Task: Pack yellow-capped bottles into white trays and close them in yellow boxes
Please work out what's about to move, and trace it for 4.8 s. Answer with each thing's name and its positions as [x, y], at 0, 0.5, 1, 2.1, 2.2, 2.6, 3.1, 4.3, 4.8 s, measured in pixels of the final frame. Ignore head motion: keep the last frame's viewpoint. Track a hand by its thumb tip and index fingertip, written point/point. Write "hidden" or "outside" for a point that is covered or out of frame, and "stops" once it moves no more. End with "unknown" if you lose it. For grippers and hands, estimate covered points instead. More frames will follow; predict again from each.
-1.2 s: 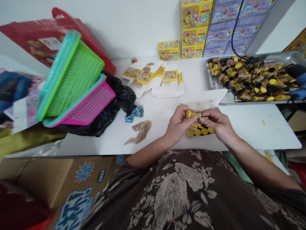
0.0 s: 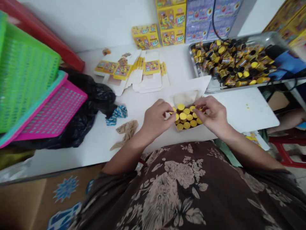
small yellow-capped bottle: hidden hidden hidden hidden hidden hidden hidden [193, 117] [188, 121]
left hand: [174, 113]/[172, 115] [164, 105]/[163, 107] [167, 106]/[166, 109] [165, 102]/[162, 106] [160, 100]/[157, 103] [173, 104]/[170, 106] [188, 116]/[187, 113] [181, 124]/[182, 117] [181, 127]/[179, 125]
right hand: [196, 108]/[195, 107] [214, 78]/[222, 71] [217, 77]/[225, 67] [207, 87]/[210, 86] [205, 90]/[207, 90] [210, 84]/[209, 82] [204, 85]/[206, 84] [193, 125]/[187, 117] [190, 125]/[186, 123]

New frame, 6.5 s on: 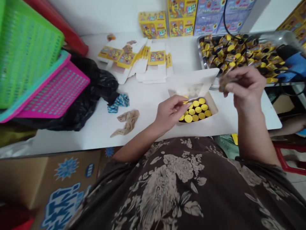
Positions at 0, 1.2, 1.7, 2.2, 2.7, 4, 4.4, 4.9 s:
small yellow-capped bottle: hidden [192, 98] [176, 98] [194, 103] [192, 108] hidden hidden hidden
small yellow-capped bottle: hidden [203, 98] [191, 101] hidden hidden hidden hidden hidden
small yellow-capped bottle: hidden hidden hidden hidden hidden hidden [223, 74] [203, 104]
left hand: [192, 103]/[188, 103] [200, 102]/[200, 95] [186, 104]/[180, 95] [200, 108]/[197, 100] [186, 114]/[187, 114] [166, 97]/[164, 102] [167, 99]/[166, 102] [207, 102]/[205, 99]
right hand: [219, 83]/[224, 77] [193, 103]/[194, 95] [192, 106]/[185, 99] [195, 111]/[197, 105] [194, 113]/[191, 106] [210, 71]/[215, 64] [213, 68]/[222, 68] [198, 113]/[204, 101]

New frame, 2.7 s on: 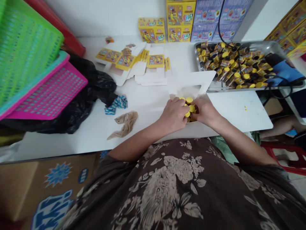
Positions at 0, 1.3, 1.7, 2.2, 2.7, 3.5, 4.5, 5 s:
small yellow-capped bottle: hidden hidden [219, 78] [203, 106] [198, 117] [195, 118] stops
small yellow-capped bottle: hidden hidden hidden [213, 103] [209, 102] [196, 100] hidden hidden
left hand: [185, 115]/[186, 115] [166, 98]/[165, 103] [168, 101]/[167, 103] [206, 104]/[204, 101] [199, 121]/[197, 118] [175, 101]/[174, 102] [166, 93]/[166, 101] [172, 99]/[170, 104]
right hand: [193, 115]/[190, 108] [207, 75]/[211, 69] [210, 73]/[218, 72] [198, 113]/[203, 102] [201, 106]/[201, 101] [199, 102]/[192, 101] [224, 76]/[224, 78] [204, 65]/[216, 64]

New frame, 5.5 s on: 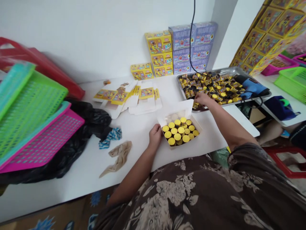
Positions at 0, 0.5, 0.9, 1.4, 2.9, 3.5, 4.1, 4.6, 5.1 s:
small yellow-capped bottle: hidden hidden [189, 124] [184, 125] [189, 131] [174, 126] [174, 125] hidden hidden
small yellow-capped bottle: hidden hidden [197, 112] [190, 114] [190, 122] [195, 115] [190, 117] hidden hidden
left hand: [165, 125]/[163, 129] [158, 123]/[156, 125] [196, 132]/[188, 123] [188, 128]/[185, 124] [190, 134]/[193, 129] [180, 128]/[175, 122] [181, 129]/[174, 121] [191, 128]/[188, 123] [187, 128]/[188, 124]
right hand: [192, 103]/[194, 100] [189, 103]/[193, 97] [189, 118]/[196, 104] [182, 123]/[185, 105] [188, 128]/[184, 121] [190, 120]/[189, 116] [190, 119]/[189, 113] [196, 125]/[192, 121] [192, 124]/[189, 119]

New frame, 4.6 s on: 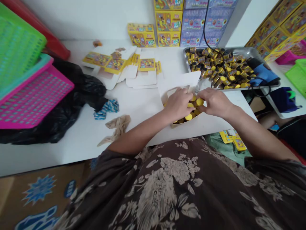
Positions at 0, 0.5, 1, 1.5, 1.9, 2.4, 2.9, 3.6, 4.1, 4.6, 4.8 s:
yellow display box with white interior: [183, 108] [183, 108] [183, 108] [183, 108] [183, 108] [183, 108] [183, 108] [182, 109] [184, 109] [186, 126] [186, 125]
small yellow-capped bottle: [188, 117] [188, 117] [188, 117] [188, 117] [188, 117] [188, 117] [188, 117] [188, 117] [187, 118] [188, 136] [187, 135]
small yellow-capped bottle: hidden hidden hidden hidden [197, 102] [197, 109] [194, 112] [194, 114] [194, 116] [196, 135] [196, 134]
small yellow-capped bottle: hidden hidden hidden [217, 75] [204, 98] [211, 101] [206, 104] [199, 107] [201, 113] [203, 132] [203, 131]
left hand: [193, 109]/[191, 104] [188, 109]/[191, 105] [198, 111]/[191, 111] [190, 100]/[185, 99] [205, 106]/[201, 98] [199, 111]/[197, 111] [196, 113]/[193, 113] [180, 125]/[160, 101] [177, 130]/[161, 96] [169, 129]/[170, 119] [165, 127]/[169, 119]
right hand: [199, 106]/[195, 101] [195, 106]/[192, 100] [214, 79]/[217, 74] [208, 75]/[218, 74] [202, 103]/[200, 95] [205, 104]/[207, 96] [197, 108]/[200, 103] [191, 108]/[191, 104] [195, 99]/[192, 99] [197, 115]/[196, 117] [201, 114]/[195, 116]

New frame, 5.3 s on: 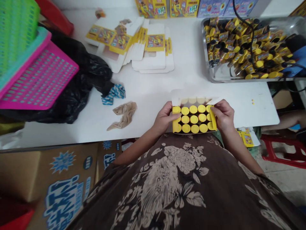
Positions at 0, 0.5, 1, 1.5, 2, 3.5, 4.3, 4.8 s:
yellow display box with white interior: [194, 119] [196, 121] [199, 110] [197, 110] [194, 109] [194, 106] stops
left hand: [181, 115]/[180, 107] [180, 136]/[183, 116] [188, 128]/[189, 101] [190, 124]/[190, 101] [185, 129]/[186, 98] [186, 128]/[186, 95] [187, 127]/[184, 95] [186, 127]/[181, 90]
right hand: [209, 107]/[211, 106] [212, 123]/[209, 112] [206, 119]/[203, 103] [203, 127]/[200, 106] [206, 116]/[200, 111] [204, 117]/[200, 110] [203, 116]/[198, 111] [196, 116]/[191, 114]

